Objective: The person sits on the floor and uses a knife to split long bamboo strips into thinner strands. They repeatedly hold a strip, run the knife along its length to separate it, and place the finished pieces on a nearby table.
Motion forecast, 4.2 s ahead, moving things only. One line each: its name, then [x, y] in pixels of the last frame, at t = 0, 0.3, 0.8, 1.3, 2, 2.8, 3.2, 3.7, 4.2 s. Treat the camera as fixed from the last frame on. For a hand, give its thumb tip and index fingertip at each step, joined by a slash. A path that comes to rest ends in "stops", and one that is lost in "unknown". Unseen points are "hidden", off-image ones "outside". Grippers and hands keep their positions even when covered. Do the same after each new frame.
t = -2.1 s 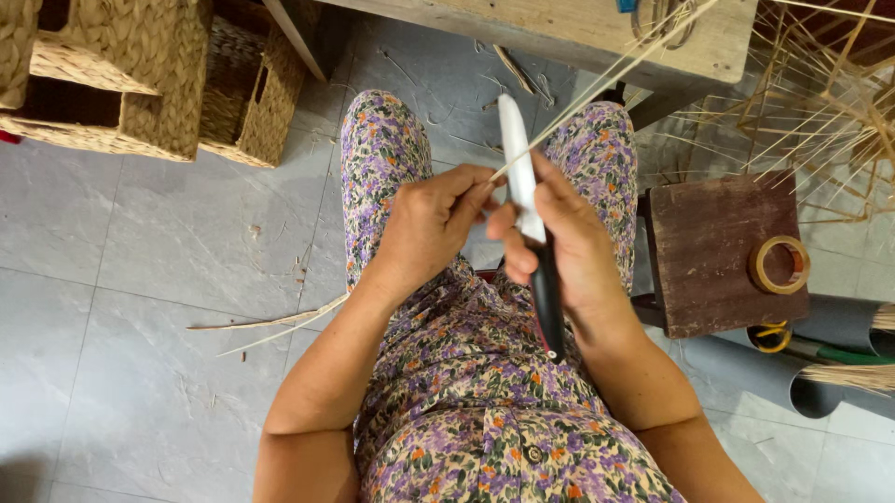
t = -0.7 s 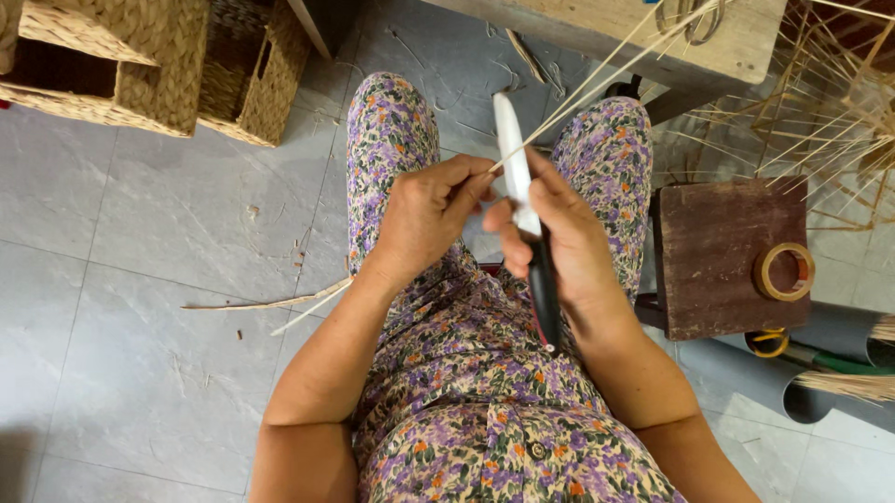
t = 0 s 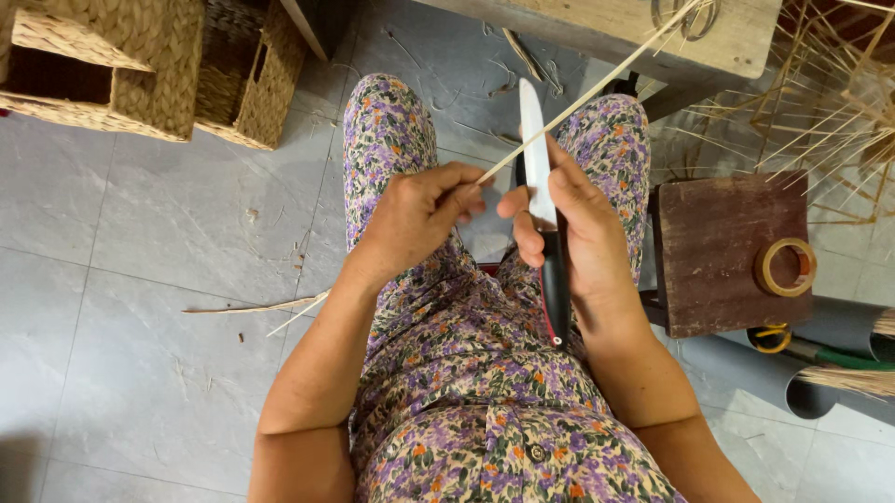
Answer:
black-handled knife: [544, 217] [519, 230] [525, 226] [525, 225] [517, 229] [510, 229] [509, 228] [513, 224] [515, 219]
long pale bamboo strip: [552, 124] [540, 125] [543, 131] [545, 124] [544, 118] [542, 116] [547, 111] [553, 103] [559, 74]
right hand: [557, 174]/[527, 135] [534, 183]/[502, 146] [542, 180]/[508, 147] [540, 180]/[505, 145] [531, 180]/[497, 149] [521, 182]/[487, 152] [521, 179]/[485, 152] [522, 179]/[488, 149] [526, 171]/[495, 140]

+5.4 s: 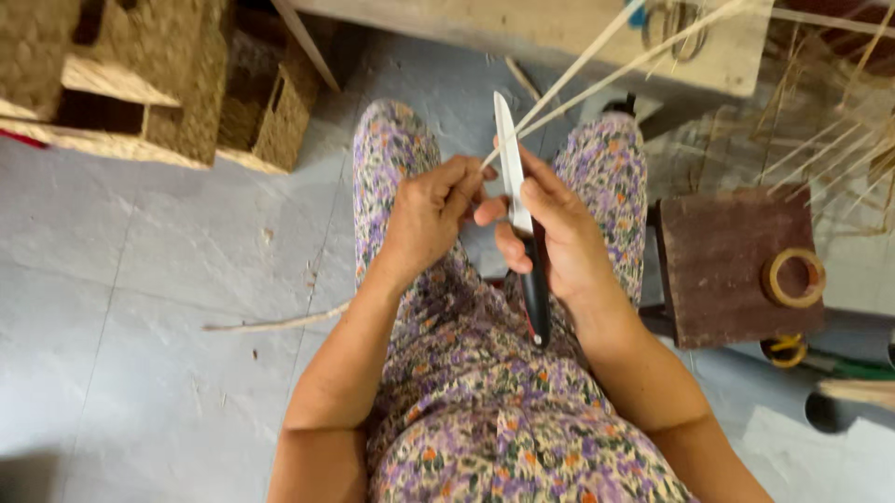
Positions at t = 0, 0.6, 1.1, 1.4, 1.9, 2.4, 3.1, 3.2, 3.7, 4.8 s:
black-handled knife: [522, 222] [503, 235] [494, 229] [487, 227] [503, 251] [504, 300] [580, 171] [564, 178] [670, 167] hidden
long pale bamboo strip: [566, 78] [554, 72] [578, 59] [562, 45] [474, 31] [544, 35] [518, 80] [484, 64] [509, 88] [268, 15]
thin bamboo strand: hidden [644, 75] [733, 131] [730, 135] [673, 114] [524, 105] [532, 152] [529, 158] [594, 191] hidden
left hand: [476, 176]/[486, 175] [461, 178]/[472, 173] [459, 188]/[467, 189] [455, 189]/[463, 190] [424, 167]/[427, 166] [443, 200]/[444, 191] [400, 258]/[399, 263] [394, 262]/[391, 265] [391, 273]/[393, 271] [287, 195]/[296, 180]
right hand: [529, 180]/[502, 144] [505, 191]/[485, 160] [483, 198]/[470, 173] [475, 199]/[464, 175] [485, 211]/[472, 193] [449, 264]/[428, 248] [560, 145]/[541, 125] [543, 142]/[541, 134] [664, 135]/[731, 101] unknown

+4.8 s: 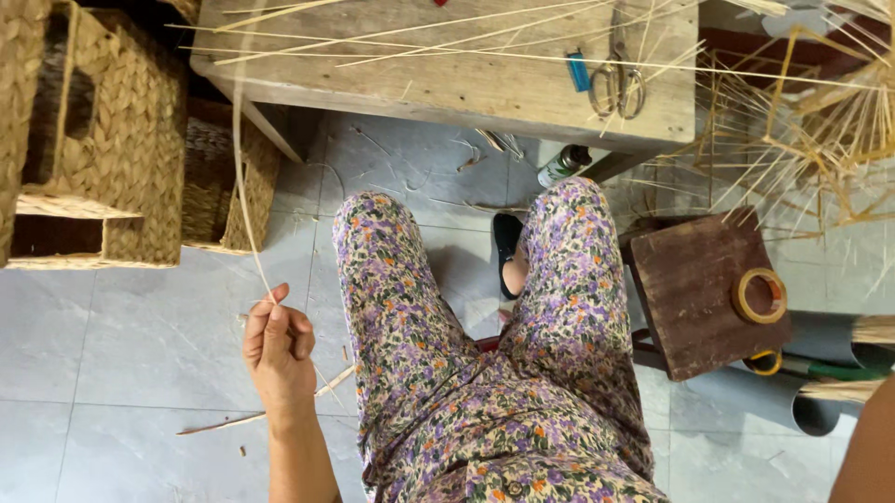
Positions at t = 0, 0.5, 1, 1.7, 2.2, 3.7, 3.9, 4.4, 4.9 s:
black-handled knife: hidden [626, 64] [593, 53] [452, 190] [560, 295] [554, 251] [535, 266] [546, 268] [539, 283]
long pale bamboo strip: [238, 140] [160, 154] [101, 178] [398, 145] [555, 252] outside outside outside [65, 474]
thin bamboo strand: hidden [508, 46] [411, 47] hidden hidden hidden hidden hidden hidden
left hand: [276, 310]/[282, 292] [208, 329]/[223, 315] [173, 344]/[183, 336] [355, 287]/[356, 279] [397, 295]/[399, 298] [232, 495]/[241, 492] outside outside [274, 355]/[269, 340]

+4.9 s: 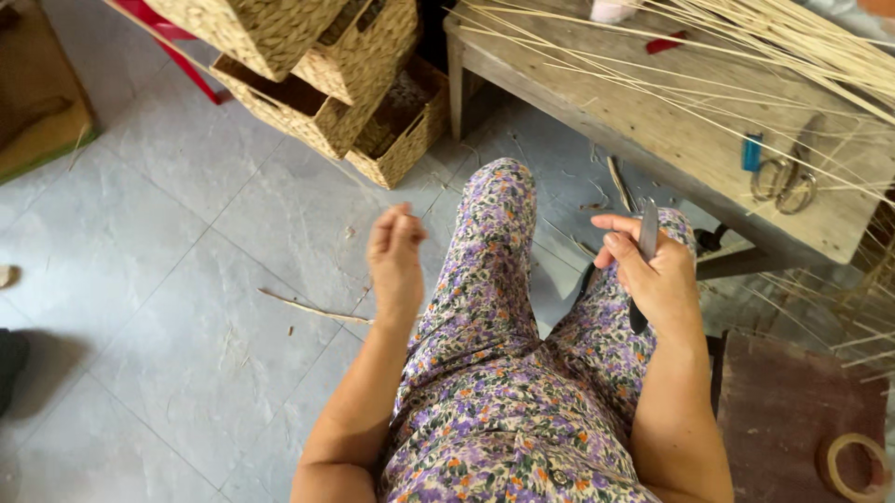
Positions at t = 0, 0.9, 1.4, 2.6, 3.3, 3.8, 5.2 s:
black-handled knife: [645, 258] [732, 304] [757, 312] [686, 325] [678, 325] [678, 322] [647, 317]
long pale bamboo strip: [262, 199] [460, 167] [496, 208] [465, 250] [474, 247] stops
left hand: [404, 219]/[406, 208] [605, 253]/[609, 253] [697, 277]/[717, 253] [649, 281]/[671, 261] [649, 279]/[674, 257] [649, 279]/[674, 257] [635, 263]/[640, 259]
right hand: [610, 237]/[599, 222] [684, 302]/[679, 290] [704, 283]/[705, 280] [727, 307]/[703, 257] [718, 306]/[698, 258] [714, 305]/[696, 257] [672, 288]/[647, 262]

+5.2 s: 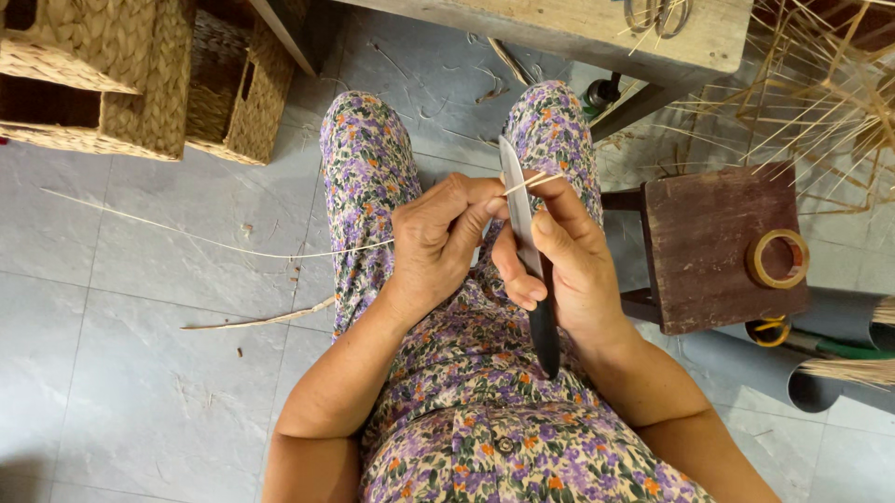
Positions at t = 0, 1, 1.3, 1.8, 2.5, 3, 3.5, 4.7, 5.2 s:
black-handled knife: [530, 257] [524, 251] [525, 261] [484, 270] [468, 276] [499, 251] [465, 261] [489, 254] [460, 268]
long pale bamboo strip: [301, 256] [315, 248] [306, 238] [467, 191] [422, 206] [489, 151] [473, 122] [503, 100] [483, 89]
left hand: [500, 196]/[504, 188] [486, 184]/[478, 152] [533, 168]/[527, 149] [570, 94]/[560, 40] [556, 90]/[544, 78] [476, 167]/[474, 146] [514, 71]/[503, 65] [461, 162]/[457, 145] [489, 86]/[480, 78]
right hand: [544, 215]/[512, 191] [539, 202]/[515, 176] [533, 204]/[509, 183] [464, 212]/[449, 202] [438, 216]/[423, 209] [476, 185]/[454, 170] [440, 212]/[423, 203] [462, 192]/[443, 183] [436, 217]/[416, 208]

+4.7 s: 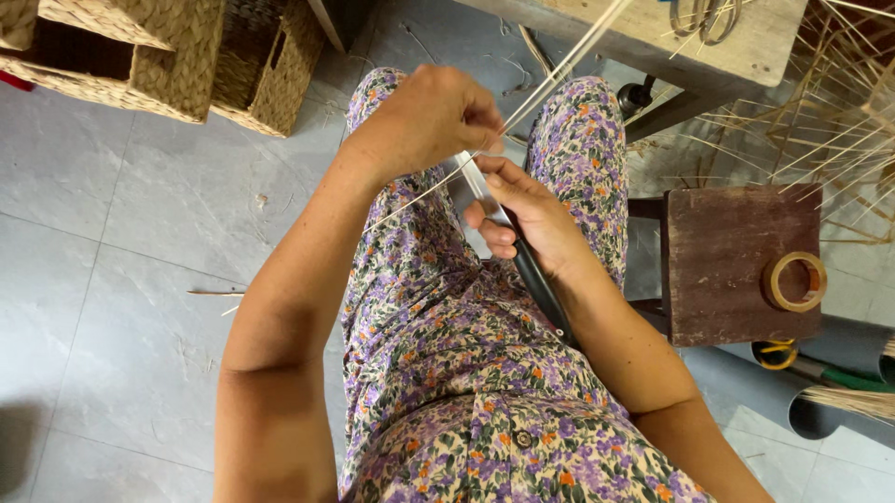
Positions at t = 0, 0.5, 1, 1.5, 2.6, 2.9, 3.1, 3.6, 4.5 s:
black-handled knife: [512, 243] [481, 254] [505, 246] [492, 246] [507, 242] [508, 233] [461, 264] [492, 244] [491, 246]
long pale bamboo strip: [545, 87] [527, 73] [555, 96] [544, 88] [568, 105] [559, 83] [545, 44] [567, 95] [532, 77]
left hand: [496, 146]/[494, 128] [536, 69]/[527, 61] [483, 154]/[484, 146] [503, 97]/[497, 61] [479, 147]/[481, 138] [500, 121]/[493, 112] [540, 58]/[526, 49] [465, 163]/[468, 150] [467, 163]/[467, 144]
right hand: [492, 177]/[473, 167] [462, 201]/[442, 190] [487, 178]/[467, 165] [473, 192]/[451, 180] [485, 176]/[464, 158] [486, 175]/[465, 157] [436, 211]/[416, 203] [469, 185]/[448, 168] [467, 189]/[447, 176]

